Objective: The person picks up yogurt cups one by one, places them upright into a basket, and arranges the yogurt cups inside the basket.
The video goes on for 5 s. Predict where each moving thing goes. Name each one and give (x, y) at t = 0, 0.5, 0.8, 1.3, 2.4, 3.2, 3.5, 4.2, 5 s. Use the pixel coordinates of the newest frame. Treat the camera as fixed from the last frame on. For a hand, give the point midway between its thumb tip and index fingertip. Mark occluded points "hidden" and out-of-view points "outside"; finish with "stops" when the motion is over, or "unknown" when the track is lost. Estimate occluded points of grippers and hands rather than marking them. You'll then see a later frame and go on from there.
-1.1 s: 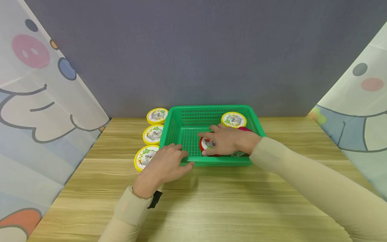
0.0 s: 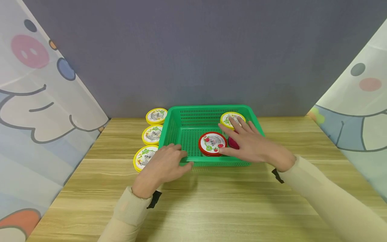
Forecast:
left hand: (184, 167) (184, 168) (184, 167) (183, 168) (184, 167) (185, 166) (184, 165) (181, 150) (160, 152)
right hand: (221, 138) (230, 142) (236, 144) (243, 153) (241, 165) stops

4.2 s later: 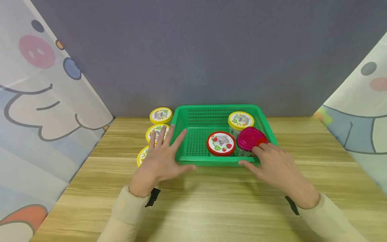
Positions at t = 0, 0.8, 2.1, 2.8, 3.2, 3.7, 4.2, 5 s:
yogurt cup with yellow-rimmed lid: (150, 161) (150, 161) (155, 162) (153, 161) (149, 157) (152, 145) (155, 136) (170, 125)
left hand: (189, 150) (166, 151) (163, 158) (161, 159) (157, 151) (158, 137) (162, 128) (178, 117)

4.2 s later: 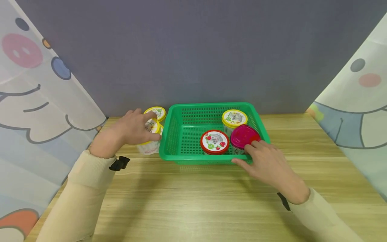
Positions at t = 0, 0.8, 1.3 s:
yogurt cup with yellow-rimmed lid: (148, 136) (162, 125) (173, 116)
left hand: (155, 128) (171, 116) (182, 109)

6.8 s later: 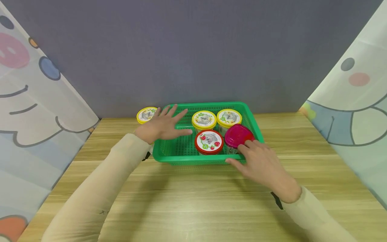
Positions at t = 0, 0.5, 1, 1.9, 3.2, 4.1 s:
yogurt cup with yellow-rimmed lid: (147, 139) (147, 139) (147, 139) (148, 139) (146, 141) (140, 131)
left hand: (188, 120) (169, 123) (153, 123) (152, 131) (152, 137) (145, 123)

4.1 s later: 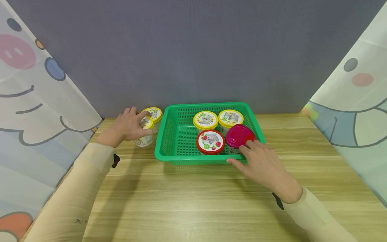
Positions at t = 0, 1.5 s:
yogurt cup with yellow-rimmed lid: (142, 130) (165, 108)
left hand: (147, 123) (171, 97)

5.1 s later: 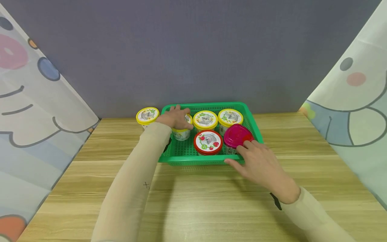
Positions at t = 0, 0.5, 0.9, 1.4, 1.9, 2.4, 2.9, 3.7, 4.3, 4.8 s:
yogurt cup with yellow-rimmed lid: (148, 119) (148, 119) (148, 119) (148, 119) (148, 119) (148, 119) (148, 119) (146, 124) (145, 128) (142, 130)
left hand: (190, 120) (190, 119) (190, 119) (184, 107) (168, 102) (157, 100) (152, 106) (152, 115) (152, 117) (148, 120)

